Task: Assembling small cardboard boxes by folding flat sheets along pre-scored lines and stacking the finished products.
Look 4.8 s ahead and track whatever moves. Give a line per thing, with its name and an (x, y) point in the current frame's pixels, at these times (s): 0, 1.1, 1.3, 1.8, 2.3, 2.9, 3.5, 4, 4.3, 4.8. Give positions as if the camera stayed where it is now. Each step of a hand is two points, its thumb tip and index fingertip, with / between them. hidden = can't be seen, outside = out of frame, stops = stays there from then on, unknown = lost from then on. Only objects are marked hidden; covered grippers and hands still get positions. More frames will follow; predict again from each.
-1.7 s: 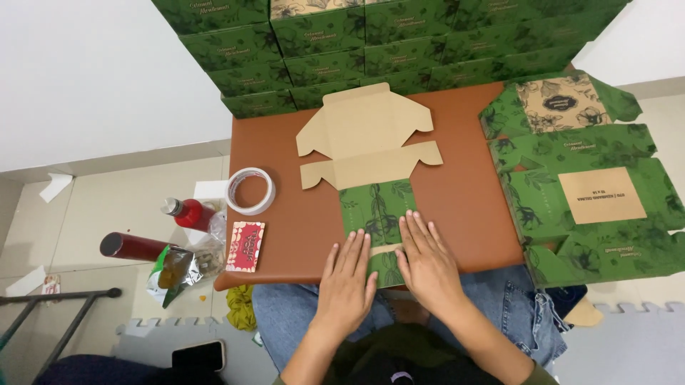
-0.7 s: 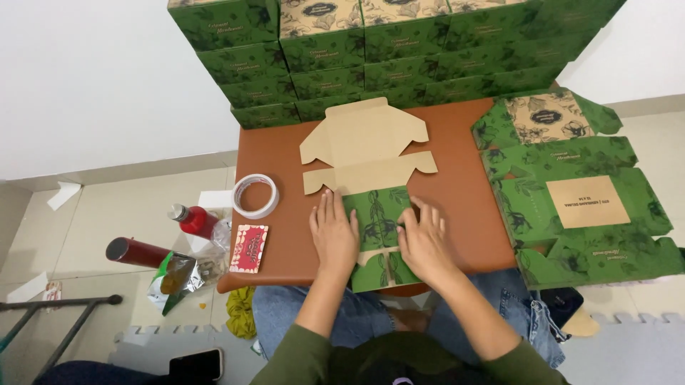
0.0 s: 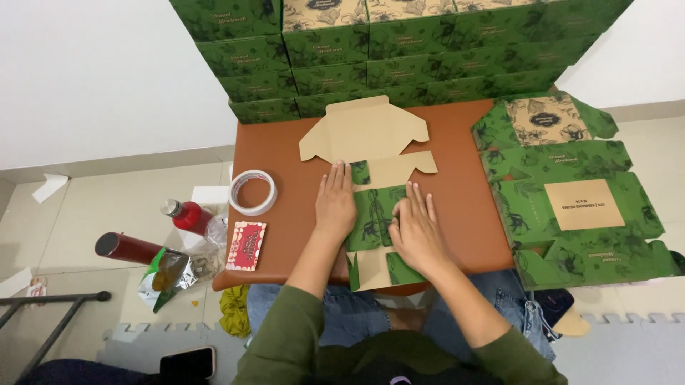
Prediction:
green and tan floral cardboard box: (372, 195) (372, 194) (370, 194) (370, 192) (374, 196) (379, 195) (378, 195) (386, 200) (392, 185) (405, 184)
left hand: (352, 190)/(347, 164) (350, 187)/(350, 167) (350, 187)/(350, 169) (350, 188)/(348, 167) (352, 189)/(352, 168) (356, 184)/(345, 159) (357, 145)/(350, 127) (349, 149)/(343, 129) (329, 172)/(310, 154) (378, 207)/(382, 169)
right hand: (397, 222)/(399, 218) (398, 205)/(394, 178) (391, 181)/(386, 161) (389, 172)/(393, 151) (393, 178)/(391, 156) (373, 134)/(383, 124) (373, 137)/(386, 124) (421, 109)/(416, 114) (504, 195)/(491, 167) (487, 240)/(482, 237)

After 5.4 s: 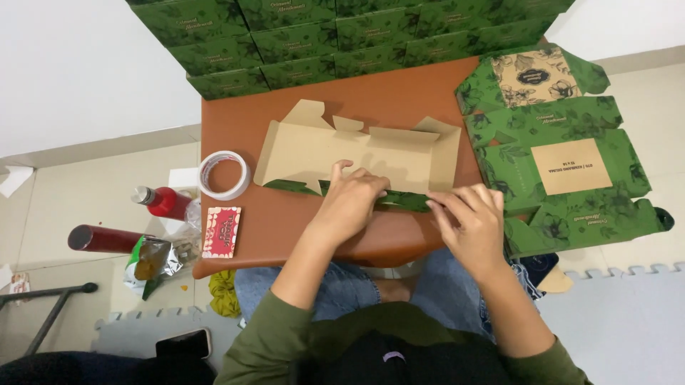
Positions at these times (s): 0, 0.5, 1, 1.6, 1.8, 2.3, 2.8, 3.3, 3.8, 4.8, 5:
green and tan floral cardboard box: (364, 160) (356, 159) (370, 174) (370, 184) (368, 184) (368, 182) (369, 182) (367, 178) (364, 180) (355, 177) (352, 180)
left hand: (383, 190)/(386, 193) (413, 205)/(413, 190) (343, 251)/(358, 246) (333, 274)/(330, 268) (328, 271)/(322, 267) (345, 250)/(342, 252) (347, 247)/(347, 243) (349, 247)/(348, 246) (308, 236)/(280, 200) (330, 228)/(330, 223) (332, 228)/(332, 225)
right hand: (431, 201)/(428, 197) (452, 191)/(432, 181) (491, 235)/(468, 226) (368, 243)/(361, 220) (366, 238)/(373, 235) (370, 236)/(363, 239) (410, 221)/(403, 224) (379, 227)/(365, 229) (357, 241)/(358, 241) (379, 248)/(383, 251) (378, 252)/(378, 250)

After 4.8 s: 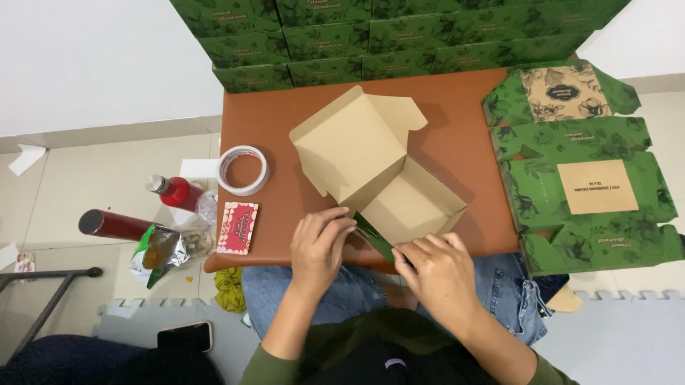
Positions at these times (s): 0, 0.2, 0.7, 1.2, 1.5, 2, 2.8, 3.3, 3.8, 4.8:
small red patterned card: (238, 228) (238, 228) (238, 228) (238, 228) (238, 228) (233, 219) (240, 218) (326, 262) (377, 203) (385, 211)
left hand: (350, 227)/(350, 222) (352, 227)/(352, 223) (356, 236)/(357, 234) (353, 225)/(355, 220) (269, 226)/(259, 209) (240, 232)/(236, 224) (245, 232)/(242, 233) (324, 259)/(313, 256) (326, 234)/(325, 222) (323, 194)/(315, 182)
right hand: (398, 250)/(402, 254) (397, 254)/(397, 251) (395, 261)/(390, 253) (371, 277)/(374, 239) (405, 255)/(396, 238) (402, 255)/(391, 242) (401, 257)/(390, 244) (387, 272)/(386, 239) (396, 207)/(394, 206) (451, 136)/(454, 108)

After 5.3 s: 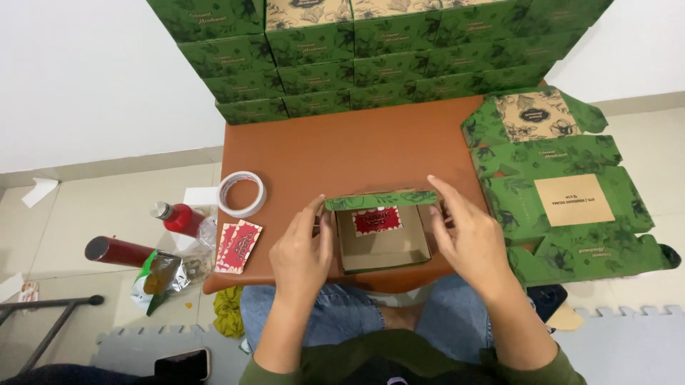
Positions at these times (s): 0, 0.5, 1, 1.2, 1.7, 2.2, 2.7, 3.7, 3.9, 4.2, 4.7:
green and tan floral cardboard box: (382, 222) (382, 225) (380, 224) (380, 226) (376, 223) (377, 225) (375, 228) (375, 224) (374, 226) (375, 228) (350, 89)
left hand: (322, 217)/(324, 197) (336, 249)/(331, 210) (332, 244)/(331, 203) (332, 245)/(332, 204) (323, 237)/(330, 201) (324, 240)/(327, 208) (332, 256)/(327, 213) (336, 260)/(333, 250) (336, 264)/(336, 257) (343, 277)/(337, 260) (301, 130)/(307, 120)
right hand: (436, 211)/(428, 180) (431, 242)/(425, 211) (430, 236)/(421, 205) (424, 245)/(421, 214) (423, 246)/(421, 213) (426, 226)/(418, 196) (421, 253)/(415, 220) (420, 261)/(417, 252) (422, 265)/(417, 259) (423, 274)/(418, 259) (400, 126)/(396, 112)

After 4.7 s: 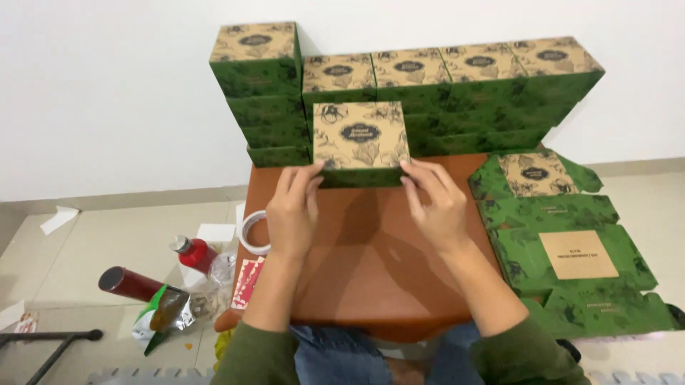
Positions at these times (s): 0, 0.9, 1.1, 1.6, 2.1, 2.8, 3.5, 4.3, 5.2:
green and tan floral cardboard box: (361, 142) (338, 45) (332, 44) stops
left hand: (318, 176)/(324, 168) (334, 121)/(319, 78) (336, 119)/(319, 77) (379, 253)/(365, 214) (397, 295)/(397, 262) (524, 290)/(511, 238) (525, 288)/(509, 237) stops
right hand: (405, 176)/(402, 165) (359, 118)/(362, 75) (359, 119)/(362, 76) (389, 246)/(393, 202) (407, 298)/(414, 261) (526, 301)/(542, 284) (523, 302)/(542, 283) (536, 306)/(546, 287) (525, 309)/(543, 288)

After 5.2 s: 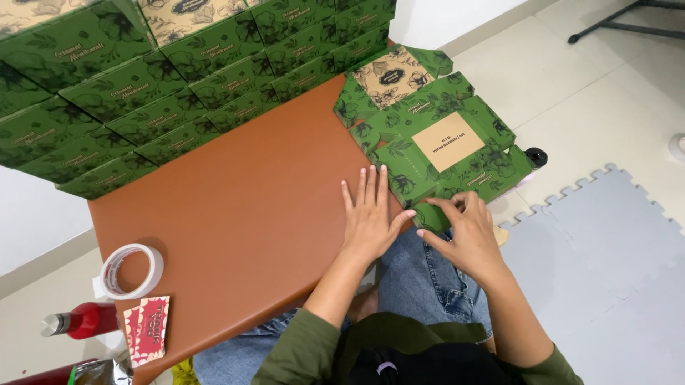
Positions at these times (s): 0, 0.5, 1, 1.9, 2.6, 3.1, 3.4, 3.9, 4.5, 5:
green and tan floral cardboard box: (436, 132) (436, 131) (440, 135) (279, 197) (267, 231) (269, 224) (270, 222) (271, 222) (271, 221) (283, 254)
left hand: (415, 211)/(384, 168) (414, 212)/(384, 168) (417, 215)/(385, 168) (294, 266)/(224, 206) (252, 335)/(251, 319) (227, 302)/(205, 291) (230, 298)/(213, 286) (219, 297)/(213, 288) (218, 297)/(214, 289) (235, 364)/(229, 338)
right hand: (422, 233)/(431, 205) (427, 230)/(431, 206) (456, 222)/(453, 208) (411, 185)/(404, 187) (362, 269)/(361, 259) (329, 241)/(327, 220) (254, 315)/(250, 276) (317, 284)/(318, 242) (242, 330)/(229, 285) (360, 293)/(324, 269)

